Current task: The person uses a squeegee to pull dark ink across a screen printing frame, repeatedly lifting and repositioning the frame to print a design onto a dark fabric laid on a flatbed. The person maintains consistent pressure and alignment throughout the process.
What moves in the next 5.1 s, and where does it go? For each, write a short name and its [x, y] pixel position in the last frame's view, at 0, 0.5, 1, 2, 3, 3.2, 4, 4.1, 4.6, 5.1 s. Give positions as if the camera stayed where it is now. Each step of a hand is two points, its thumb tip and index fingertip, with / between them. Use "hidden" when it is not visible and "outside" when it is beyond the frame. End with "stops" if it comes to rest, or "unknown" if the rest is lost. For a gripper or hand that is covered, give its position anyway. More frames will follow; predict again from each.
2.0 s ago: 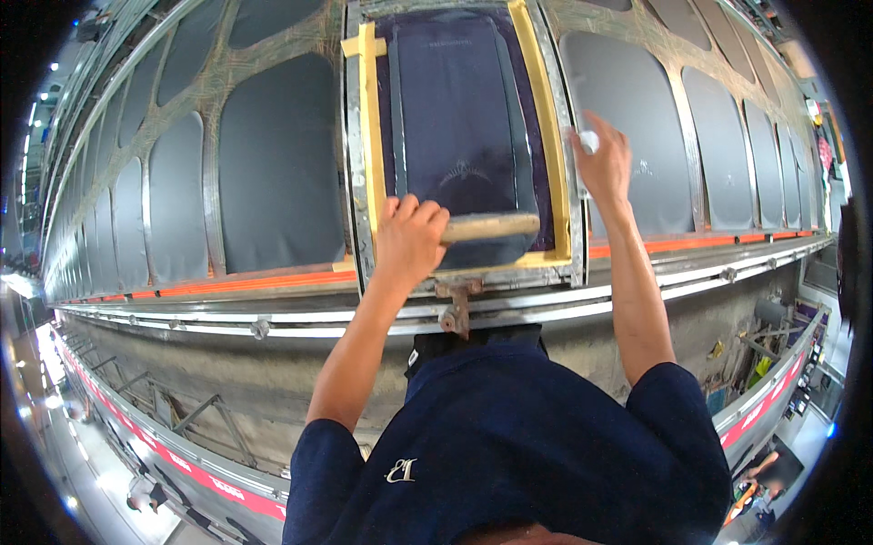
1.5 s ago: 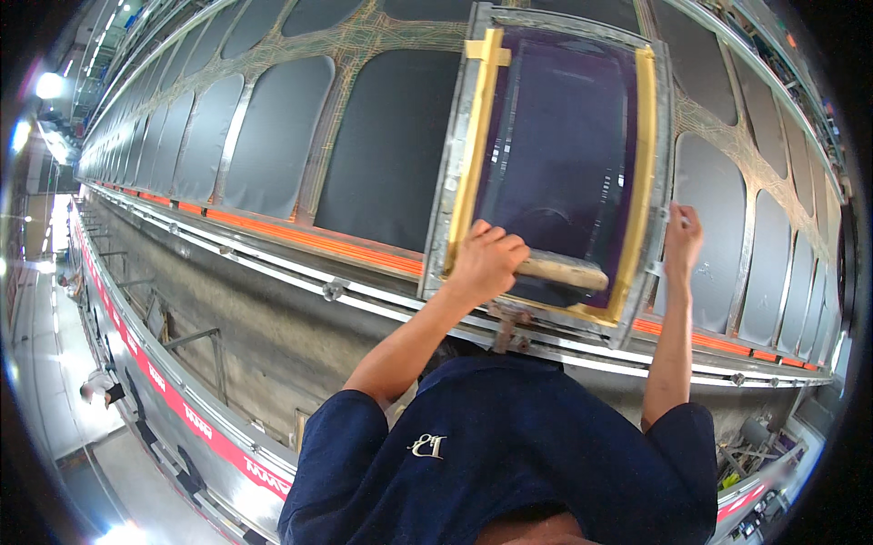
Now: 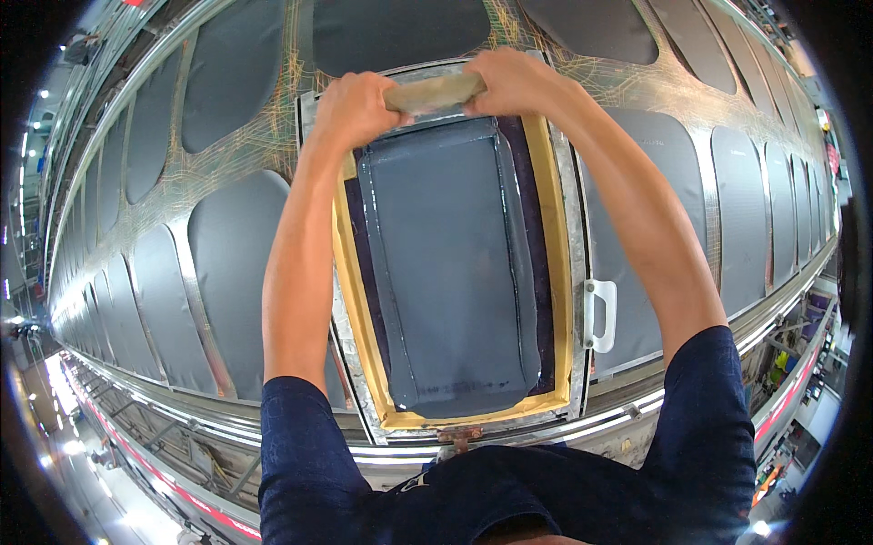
wooden-handled squeegee: [434, 94] [458, 214] [476, 345] [458, 232] [427, 393] [306, 387] [262, 317] [252, 261] [222, 159] [250, 248]
metal screen printing frame with yellow tape: [450, 259] [450, 259] [450, 259] [450, 259] [410, 242] [301, 259] [292, 277] stops
left hand: [407, 120]/[396, 100] [430, 239]/[421, 216] [446, 355]/[439, 344] [430, 256]/[420, 237] [390, 400]/[397, 387] [289, 394]/[289, 386] [237, 324]/[238, 313] [230, 272]/[228, 259] [212, 181]/[210, 166] [236, 269]/[231, 258]
right hand: [472, 112]/[474, 82] [493, 225]/[497, 207] [514, 344]/[513, 332] [490, 243]/[496, 225] [568, 254]/[574, 249] [414, 273]/[424, 270] [365, 294]/[379, 289] [326, 266]/[345, 249] [251, 167]/[258, 142] [278, 254]/[282, 239]

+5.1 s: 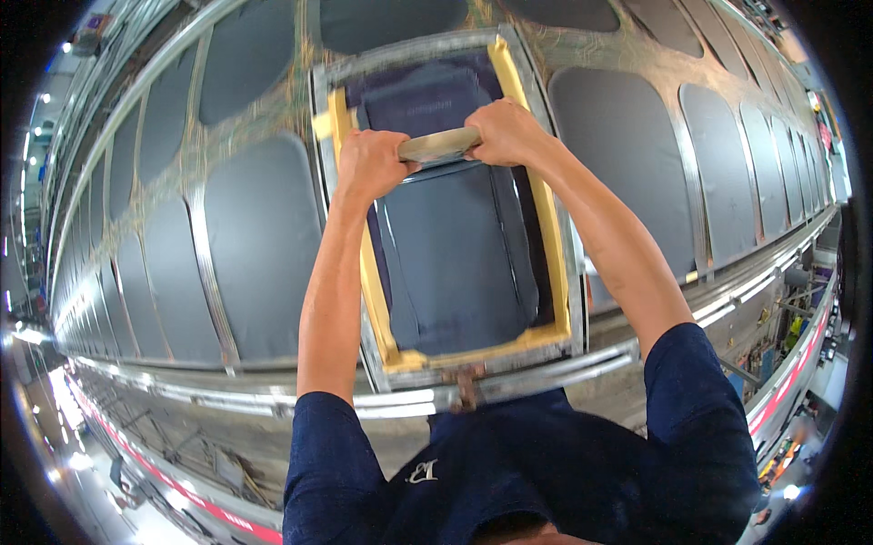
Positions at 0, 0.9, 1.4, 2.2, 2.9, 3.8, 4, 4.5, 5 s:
wooden-handled squeegee: [439, 146] [424, 75] [432, 99] [483, 310] [294, 349] [253, 166] [251, 139] [269, 243] [264, 237]
metal screen printing frame with yellow tape: [447, 211] [447, 211] [447, 211] [457, 199] [275, 243] [262, 238] stops
left hand: [417, 168]/[408, 157] [401, 91]/[389, 80] [410, 118]/[401, 105] [450, 315]/[452, 311] [277, 357]/[274, 348] [240, 182]/[233, 173] [238, 158]/[232, 150] [247, 252]/[247, 238] [259, 247]/[260, 248]
right hand: [473, 155]/[478, 141] [457, 84]/[460, 70] [464, 110]/[467, 96] [584, 182]/[590, 186] [376, 218]/[388, 222] [409, 256]/[419, 241] [464, 294]/[473, 281] [469, 291]/[474, 279] [506, 321]/[520, 304]

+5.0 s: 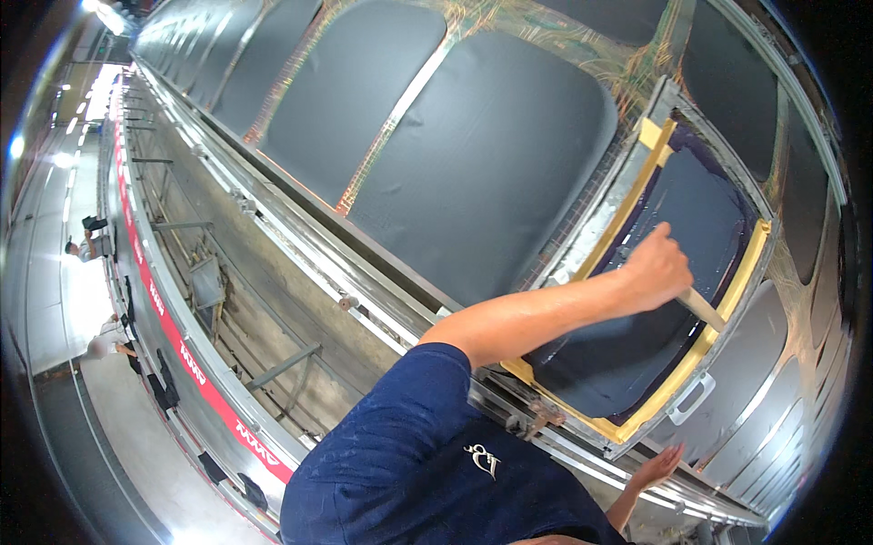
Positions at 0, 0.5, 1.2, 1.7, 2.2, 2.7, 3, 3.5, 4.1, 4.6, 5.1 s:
wooden-handled squeegee: [690, 298] [704, 285] [712, 287] [710, 282] [715, 281] [674, 320] [714, 226] [732, 173] [609, 382] [712, 227] [731, 189]
left hand: [666, 285]/[662, 284] [704, 297]/[707, 295] [709, 293]/[718, 288] [706, 285]/[715, 280] [712, 285]/[722, 271] [644, 296]/[647, 293] [687, 218]/[693, 202] [708, 169]/[715, 147] [590, 360]/[600, 357] [690, 221]/[695, 203] [708, 184]/[713, 161]
right hand: [669, 449]/[679, 444] [610, 499]/[622, 501] [620, 497]/[620, 500] [626, 497]/[630, 499] [624, 494]/[630, 497] [703, 407]/[720, 394] [723, 256]/[738, 230] [742, 208]/[747, 199] [627, 395]/[635, 387] [717, 257]/[725, 249] [733, 221]/[740, 207]

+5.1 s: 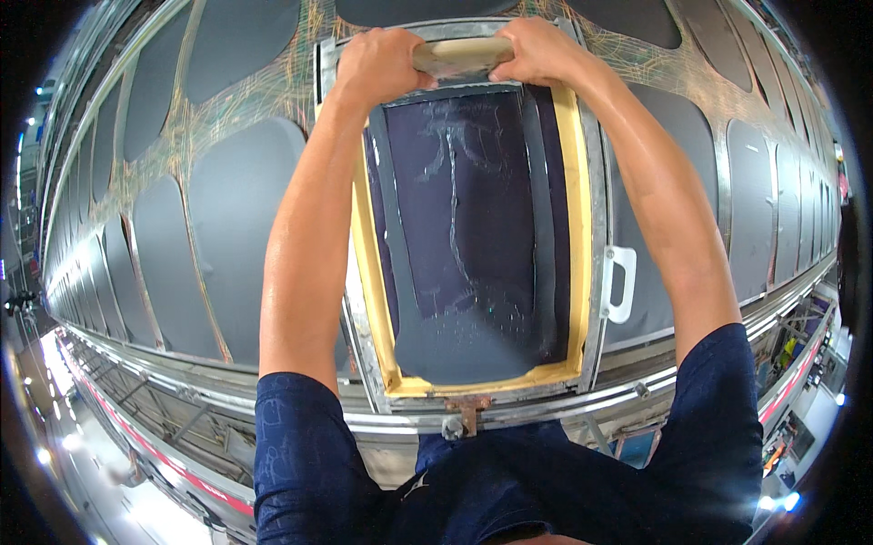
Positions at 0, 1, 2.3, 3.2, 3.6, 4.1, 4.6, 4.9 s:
wooden-handled squeegee: [462, 56] [500, 339] [264, 294] [244, 135] [293, 342] [243, 152] [244, 91] [254, 197]
metal screen printing frame with yellow tape: [467, 218] [472, 191] [288, 228] [276, 240] stops
left hand: [430, 82]/[419, 55] [454, 345]/[464, 334] [240, 295]/[240, 287] [229, 164]/[223, 144] [274, 344]/[262, 338] [228, 182]/[218, 166] [228, 124]/[223, 103] [240, 222]/[229, 205]
right hand: [498, 79]/[498, 56] [624, 203]/[629, 209] [390, 241]/[408, 238] [266, 149]/[273, 126] [316, 344]/[314, 334] [268, 168]/[274, 147] [268, 106]/[276, 83] [277, 214]/[281, 193]

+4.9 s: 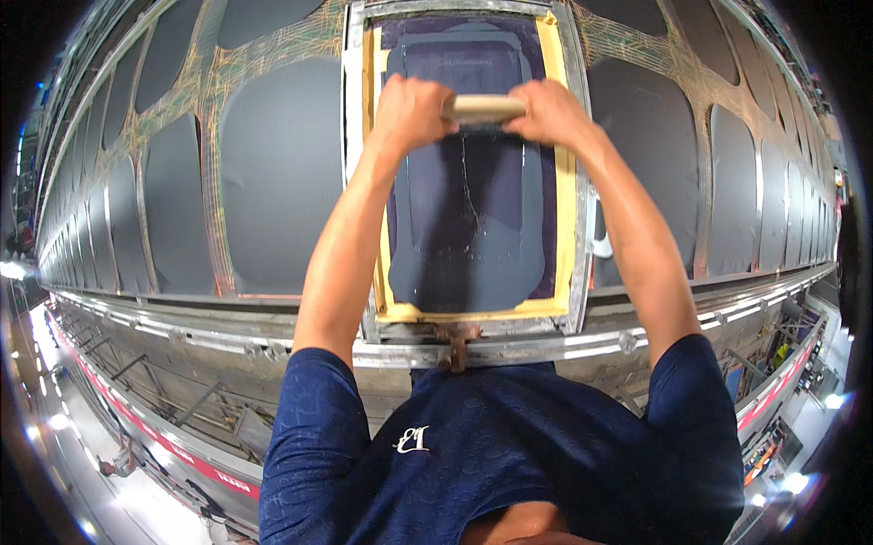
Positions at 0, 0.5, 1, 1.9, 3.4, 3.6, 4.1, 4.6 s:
wooden-handled squeegee: [483, 108] [484, 271] [445, 280] [289, 251] [305, 261] [293, 139] [295, 41] [306, 212]
metal screen printing frame with yellow tape: [469, 163] [464, 162] [434, 141] [314, 167] [304, 173] stops
left hand: [453, 128]/[442, 108] [455, 281]/[451, 271] [398, 285]/[405, 277] [264, 252]/[266, 245] [282, 266]/[276, 257] [270, 161]/[263, 149] [274, 68]/[270, 53] [285, 225]/[277, 217]
right hand: [507, 129]/[513, 113] [568, 187]/[584, 168] [576, 154]/[582, 162] [414, 169]/[430, 173] [330, 262]/[332, 254] [315, 146]/[320, 135] [317, 54]/[325, 39] [329, 219]/[331, 210]

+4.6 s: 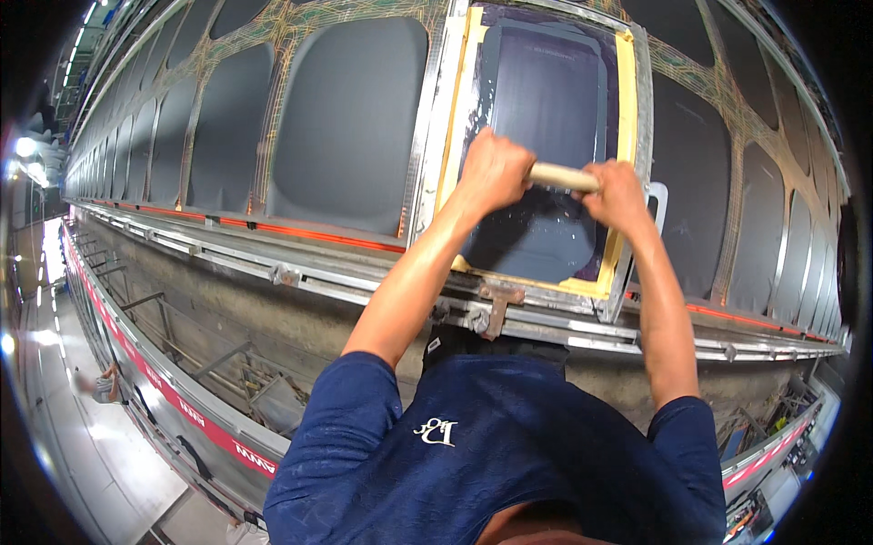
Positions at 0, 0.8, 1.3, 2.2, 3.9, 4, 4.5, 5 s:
wooden-handled squeegee: [559, 177] [532, 257] [333, 222] [366, 43] [277, 245] [279, 245] [276, 247] [294, 245]
metal screen printing frame with yellow tape: [546, 143] [542, 127] [363, 113] [360, 122] stops
left hand: [525, 182]/[521, 170] [486, 260]/[499, 245] [310, 232]/[312, 217] [345, 54]/[345, 45] [270, 231]/[273, 220] [270, 231]/[273, 220] [267, 229]/[267, 219] [276, 242]/[286, 220]
right hand: [581, 192]/[586, 184] [669, 161]/[669, 175] [478, 119]/[487, 127] [557, 325]/[568, 316] [541, 352]/[547, 339] [542, 352]/[547, 339] [545, 349]/[548, 336] [549, 332]/[551, 323]

